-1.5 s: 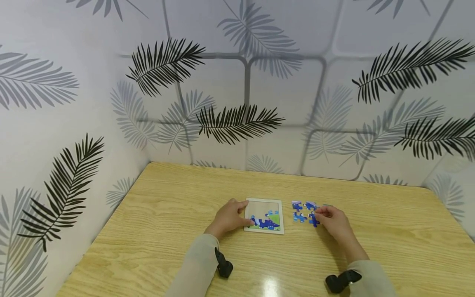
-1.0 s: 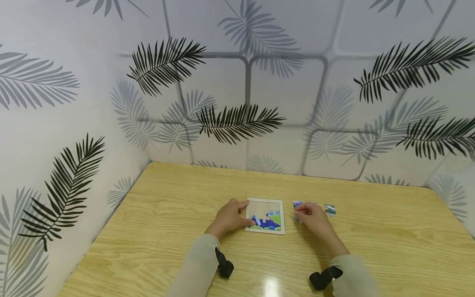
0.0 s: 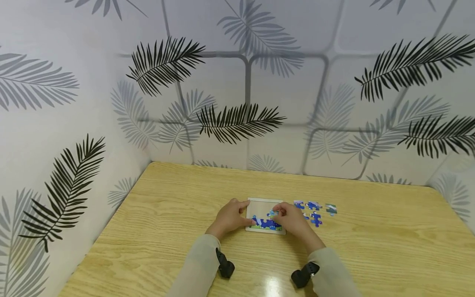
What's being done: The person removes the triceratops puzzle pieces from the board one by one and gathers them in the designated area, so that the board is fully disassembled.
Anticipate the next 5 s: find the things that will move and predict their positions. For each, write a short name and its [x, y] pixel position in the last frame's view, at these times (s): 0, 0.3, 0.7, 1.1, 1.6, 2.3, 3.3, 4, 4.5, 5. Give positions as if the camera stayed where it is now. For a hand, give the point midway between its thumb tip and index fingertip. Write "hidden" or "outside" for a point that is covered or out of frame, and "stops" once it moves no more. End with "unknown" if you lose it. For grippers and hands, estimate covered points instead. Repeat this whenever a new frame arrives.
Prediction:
light blue and green puzzle piece: [272, 215] [273, 215] [275, 214] [275, 212] [281, 210] [304, 211] [329, 220] [329, 220] [330, 221] [332, 222]
right hand: [271, 209] [271, 209] [271, 209] [272, 207] [279, 203] [302, 202] [326, 212] [327, 211] [311, 209] [275, 207]

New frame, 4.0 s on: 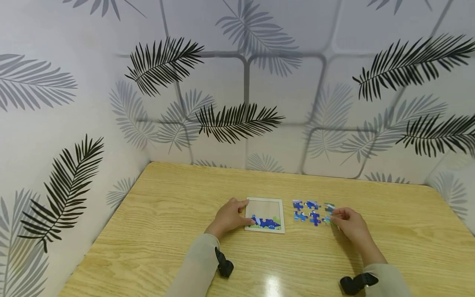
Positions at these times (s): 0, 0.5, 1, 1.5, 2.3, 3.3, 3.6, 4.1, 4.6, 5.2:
blue puzzle piece with green corner: [255, 222] [255, 222] [255, 222] [255, 222] [255, 221] [255, 220] [261, 217] [288, 220] [300, 229] [300, 230]
right hand: [326, 210] [310, 208] [274, 207] [256, 211] [254, 215] [257, 211] [264, 207] [288, 211] [301, 221] [302, 221]

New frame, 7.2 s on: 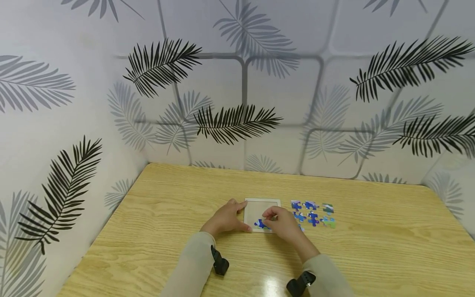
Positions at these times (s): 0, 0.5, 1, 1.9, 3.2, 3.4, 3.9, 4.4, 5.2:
dark blue puzzle piece: [261, 224] [262, 223] [263, 223] [261, 223] [316, 231] stops
right hand: [262, 214] [261, 216] [261, 218] [263, 214] [311, 221] [311, 221] [310, 222] [312, 222] [300, 217]

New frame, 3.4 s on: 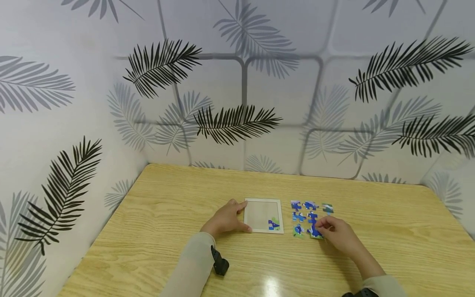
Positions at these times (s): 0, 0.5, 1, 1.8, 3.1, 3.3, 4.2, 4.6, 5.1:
blue, purple and green puzzle piece: [274, 224] [274, 224] [274, 224] [274, 224] [273, 224] [273, 224] [275, 223] [287, 224] [313, 225]
right hand: [311, 221] [310, 222] [312, 222] [300, 217] [271, 216] [271, 216] [274, 211] [285, 211] [308, 214]

